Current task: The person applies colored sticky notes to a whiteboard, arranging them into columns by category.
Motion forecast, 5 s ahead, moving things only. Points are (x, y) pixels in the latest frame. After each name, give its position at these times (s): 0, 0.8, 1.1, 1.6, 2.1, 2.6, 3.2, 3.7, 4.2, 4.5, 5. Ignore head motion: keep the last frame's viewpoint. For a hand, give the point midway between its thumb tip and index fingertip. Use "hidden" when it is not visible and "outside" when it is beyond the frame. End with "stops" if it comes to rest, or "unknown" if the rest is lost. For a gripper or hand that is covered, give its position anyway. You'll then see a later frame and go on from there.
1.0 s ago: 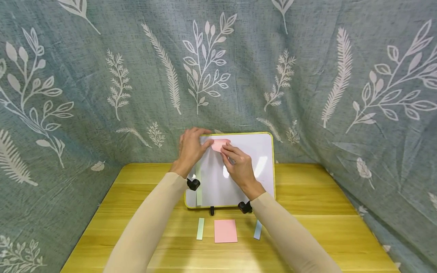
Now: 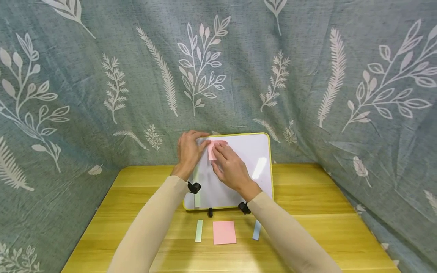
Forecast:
left hand: (215, 137) (215, 138) (215, 138) (215, 138) (214, 138) (215, 138) (211, 137) (208, 149) (213, 169) (215, 179) (220, 197)

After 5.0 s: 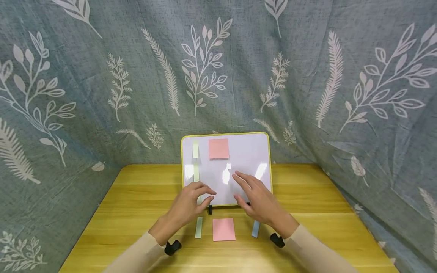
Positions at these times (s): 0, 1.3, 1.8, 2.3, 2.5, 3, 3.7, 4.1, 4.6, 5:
pink square sticky note: (224, 230) (224, 230) (224, 230) (221, 232) (221, 232) (218, 230) (218, 228) (218, 228) (219, 225) (220, 221)
left hand: (220, 194) (221, 226) stops
right hand: (239, 184) (227, 220) (224, 227) (226, 230) (226, 229) (228, 229) (226, 228) (224, 227) (225, 222) (228, 216)

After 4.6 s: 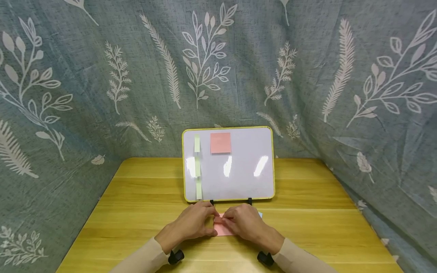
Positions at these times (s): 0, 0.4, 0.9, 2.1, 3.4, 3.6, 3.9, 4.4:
pink square sticky note: (221, 220) (221, 216) (223, 211) (233, 185) (223, 163) (222, 163) stops
left hand: (223, 222) (221, 222) (222, 220) (223, 219) (222, 204) (220, 192) (213, 176) (205, 156)
right hand: (226, 217) (229, 211) (232, 203) (241, 182) (232, 169) (229, 168) (227, 169) (225, 168)

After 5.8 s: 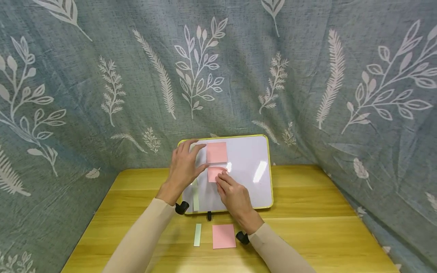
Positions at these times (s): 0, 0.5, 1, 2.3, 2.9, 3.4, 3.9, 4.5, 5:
left hand: (213, 154) (214, 153) (214, 152) (214, 152) (213, 153) (214, 154) (215, 158) (217, 190) (220, 214)
right hand: (222, 180) (221, 180) (220, 181) (217, 183) (224, 180) (232, 182) (235, 190) (235, 204) (231, 213)

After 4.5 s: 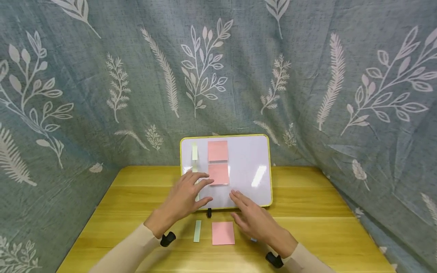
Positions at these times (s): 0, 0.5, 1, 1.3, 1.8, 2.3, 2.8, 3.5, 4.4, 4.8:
pink square sticky note: (223, 233) (223, 233) (223, 233) (223, 233) (223, 233) (219, 234) (218, 231) (217, 231) (217, 230) (219, 225)
left hand: (218, 187) (220, 211) (220, 227) (219, 231) (219, 233) (219, 234) (219, 233) stops
right hand: (236, 201) (231, 210) (227, 222) (225, 227) (225, 232) (225, 233) (228, 230) (225, 229) (225, 226) (226, 221)

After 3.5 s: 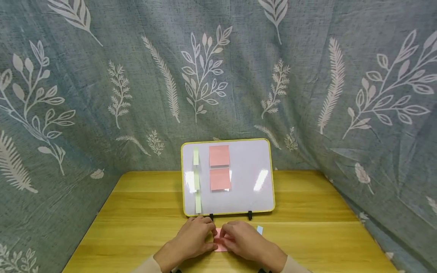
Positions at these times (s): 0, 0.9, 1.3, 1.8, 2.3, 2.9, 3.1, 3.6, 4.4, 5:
pink square sticky note: (219, 238) (219, 236) (220, 231) (221, 228) (223, 225) (225, 222) (226, 222) (229, 217) (234, 199) (230, 195)
right hand: (227, 235) (226, 232) (228, 227) (229, 221) (231, 217) (233, 214) (234, 213) (238, 207) (243, 197) (237, 199)

